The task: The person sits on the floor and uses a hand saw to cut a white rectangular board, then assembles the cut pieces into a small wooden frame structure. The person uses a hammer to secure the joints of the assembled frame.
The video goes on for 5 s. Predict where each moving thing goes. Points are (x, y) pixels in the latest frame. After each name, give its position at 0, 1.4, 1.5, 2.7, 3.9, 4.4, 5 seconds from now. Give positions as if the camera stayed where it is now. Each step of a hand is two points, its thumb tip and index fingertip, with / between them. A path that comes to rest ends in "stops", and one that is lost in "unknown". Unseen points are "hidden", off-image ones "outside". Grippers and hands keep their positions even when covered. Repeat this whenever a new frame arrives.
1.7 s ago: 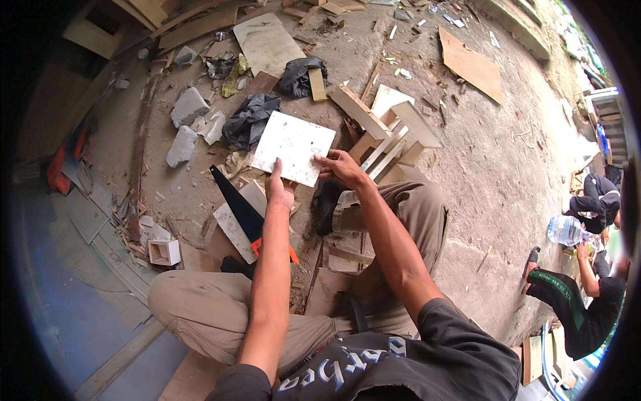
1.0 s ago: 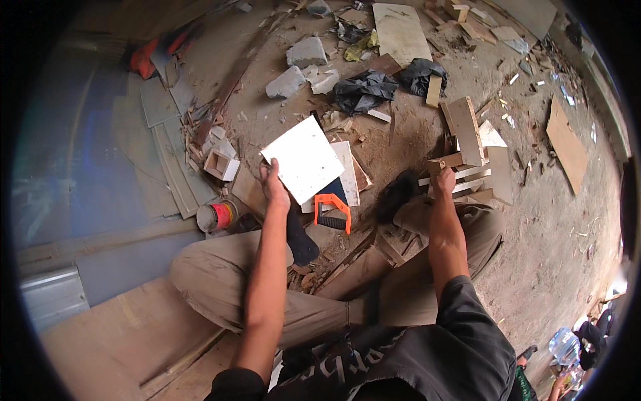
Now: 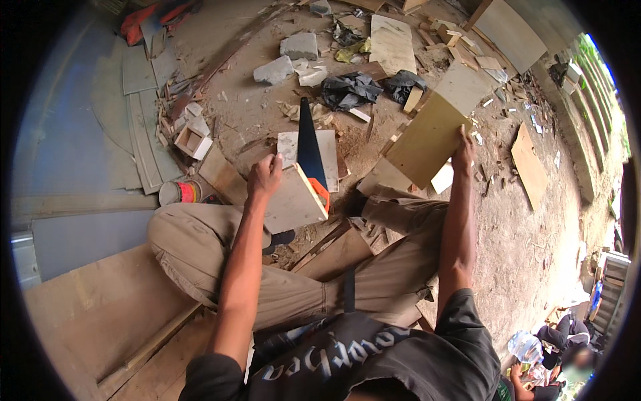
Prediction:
white square board: (293, 199) (289, 154) (288, 163) (291, 216) (292, 205) (300, 201) (330, 161)
wooden frame with slats and panels: (429, 145) (412, 130) (418, 127) stops
hand saw with orange handle: (311, 160) (311, 160) (311, 160) (311, 152) (293, 133) (280, 141) (285, 161)
thin off-white panel: (307, 160) (307, 160) (307, 160) (306, 154) (320, 112) stops
left hand: (278, 154)/(275, 164) (281, 101)/(271, 116) (273, 115)/(264, 130) (294, 177)/(299, 186) (281, 159)/(278, 167) (268, 161)/(269, 171) (288, 193)/(280, 200)
right hand: (460, 126)/(454, 128) (395, 139)/(409, 147) (354, 164)/(373, 168) (326, 166)/(326, 180) (304, 159)/(312, 160) (304, 183)/(303, 169) (355, 150)/(354, 140)

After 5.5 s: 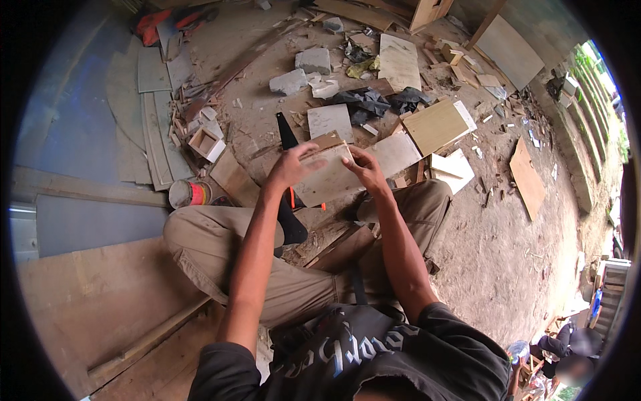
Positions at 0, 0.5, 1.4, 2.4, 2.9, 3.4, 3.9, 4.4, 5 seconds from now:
white square board: (325, 175) (335, 169) (342, 182) (392, 176) (456, 165) (406, 143) (441, 142) (466, 172) (501, 196)
wooden frame with slats and panels: (423, 138) (423, 138) (423, 138) (423, 138) (423, 138) (423, 138) (423, 138) (422, 135) (442, 99)
hand saw with orange handle: (291, 148) (291, 148) (291, 148) (291, 148) (291, 148) (300, 164) (324, 109) (345, 116) hidden
left hand: (320, 158)/(312, 148) (330, 172)/(323, 168) (338, 173)/(329, 168) (383, 144)/(382, 146) (318, 156)/(303, 146) (297, 169)/(286, 171) (325, 118)/(322, 121) (411, 129)/(404, 132) (434, 67)/(429, 62)
right hand: (344, 159)/(342, 148) (345, 151)/(350, 145) (355, 155)/(356, 152) (414, 176)/(417, 178) (460, 181)/(451, 180) (421, 161)/(416, 162) (450, 160)/(441, 160) (468, 187)/(461, 188) (497, 210)/(492, 210)

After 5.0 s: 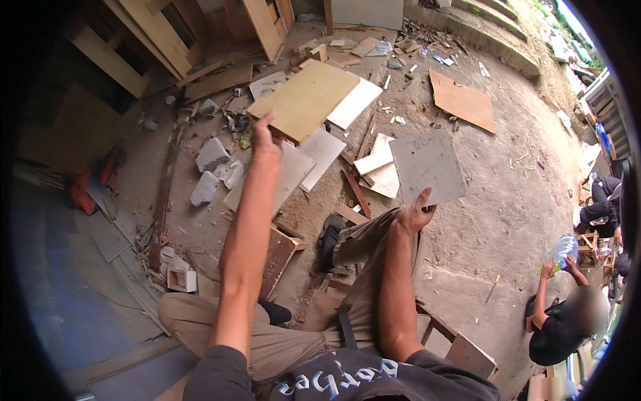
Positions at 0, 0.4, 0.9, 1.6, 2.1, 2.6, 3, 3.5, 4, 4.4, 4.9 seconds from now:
white square board: (428, 168) (392, 158) (308, 238) (274, 212) (249, 212) (244, 205) stops
wooden frame with slats and panels: (302, 130) (223, 187) (183, 271) (221, 248) (219, 244) (213, 241) (212, 241) (212, 243) (209, 243) stops
left hand: (272, 110)/(269, 106) (145, 177)/(158, 162) (143, 223)/(150, 221) (170, 227)/(179, 219) (170, 227)/(179, 222) (168, 234)/(175, 228) (167, 235)/(175, 228) (166, 236)/(172, 230) (167, 231)/(173, 222) stops
right hand: (430, 189)/(429, 186) (403, 185)/(405, 176) (327, 229)/(328, 221) (296, 225)/(300, 217) (270, 223)/(274, 212) (264, 225)/(271, 216) (267, 218)/(272, 205) (268, 220)/(270, 205) (264, 216)/(264, 189) (264, 218)/(265, 191) (258, 215)/(257, 190)

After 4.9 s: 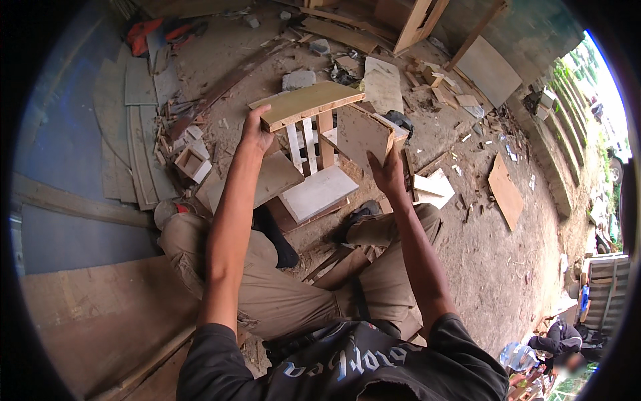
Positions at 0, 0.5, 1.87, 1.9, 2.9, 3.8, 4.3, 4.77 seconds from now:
white square board: (365, 138) (373, 157) (356, 158) (359, 164) (389, 177) (374, 155) (381, 153) (373, 147)
right hand: (370, 154)/(383, 136) (377, 180)/(391, 167) (380, 181)/(366, 174) (379, 183)/(371, 176) (386, 196)/(378, 194) (412, 173)/(397, 170) (414, 171)/(398, 165) (389, 171)/(399, 168)

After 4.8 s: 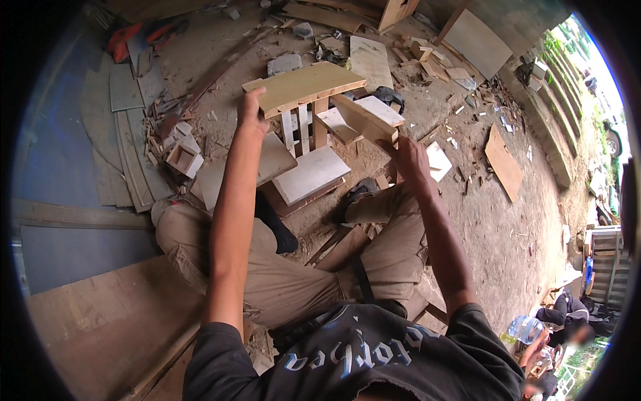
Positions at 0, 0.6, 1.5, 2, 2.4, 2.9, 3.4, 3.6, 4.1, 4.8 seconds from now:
white square board: (364, 121) (365, 125) (352, 135) (364, 134) (363, 132) (362, 129) (359, 129) (362, 131) (361, 135) (361, 139)
left hand: (264, 85)/(268, 83) (268, 86)/(272, 80) (276, 91)/(279, 86) (270, 88)/(273, 83) (272, 88)/(275, 83) (268, 88)/(270, 84) (263, 91)/(265, 88) (263, 91)/(266, 88) (266, 91)/(268, 88) (306, 101)/(299, 62)
right hand: (382, 144)/(392, 141) (377, 134)/(384, 135) (367, 140)/(369, 139) (376, 150)/(382, 147) (375, 147)/(382, 144) (374, 144)/(382, 145) (371, 144)/(380, 141) (371, 144)/(377, 137) (362, 154)/(369, 147) (369, 157)/(372, 149)

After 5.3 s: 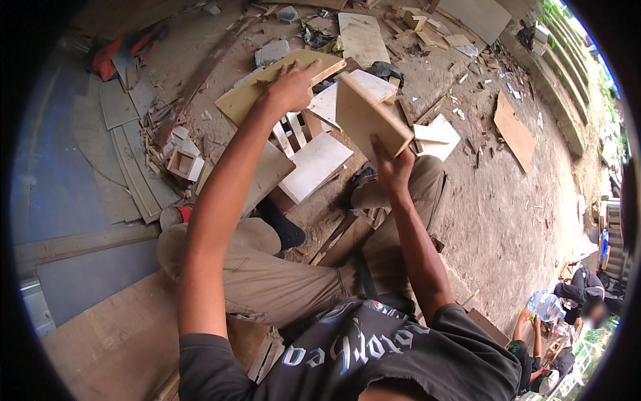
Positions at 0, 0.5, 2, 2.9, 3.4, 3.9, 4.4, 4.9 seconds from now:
white square board: (371, 117) (363, 114) (344, 107) (337, 106) (339, 111) (341, 120) (338, 113) (340, 112)
left hand: (296, 94)/(317, 59) (285, 94)/(304, 57) (302, 96)/(316, 62) (302, 98)/(317, 64) (317, 88)/(309, 62) (304, 54)/(295, 64) stops
right hand: (375, 136)/(381, 128) (370, 130)/(373, 123) (351, 115)/(357, 108) (340, 114)/(347, 106) (340, 126)/(346, 115) (342, 137)/(344, 130) (339, 126)/(341, 121) (336, 121)/(339, 116)

